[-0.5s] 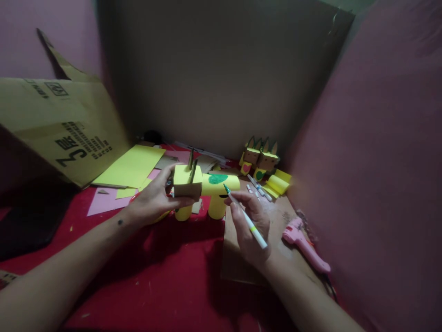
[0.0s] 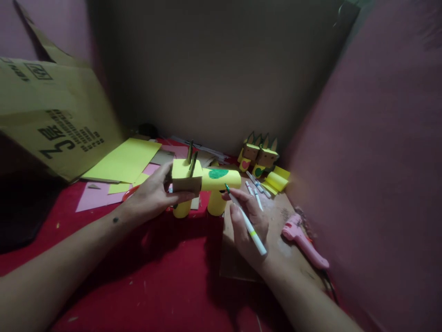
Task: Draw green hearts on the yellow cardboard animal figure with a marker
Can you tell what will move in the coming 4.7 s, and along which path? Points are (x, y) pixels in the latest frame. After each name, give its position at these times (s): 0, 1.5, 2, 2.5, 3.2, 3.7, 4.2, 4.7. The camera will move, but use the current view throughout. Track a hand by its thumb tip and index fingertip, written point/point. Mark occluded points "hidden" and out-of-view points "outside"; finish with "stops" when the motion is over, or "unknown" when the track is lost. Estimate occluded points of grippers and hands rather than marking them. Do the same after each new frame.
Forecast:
white marker with green tip: (246, 219) (242, 229) (240, 227) (237, 223) (233, 224) (229, 225) (239, 224) (238, 220)
right hand: (232, 206)/(229, 193) (230, 210)/(227, 201) (228, 209)/(227, 200) (228, 207)/(225, 199) (223, 208)/(220, 202) (219, 209)/(215, 203) (226, 208)/(224, 201) (227, 205)/(225, 199)

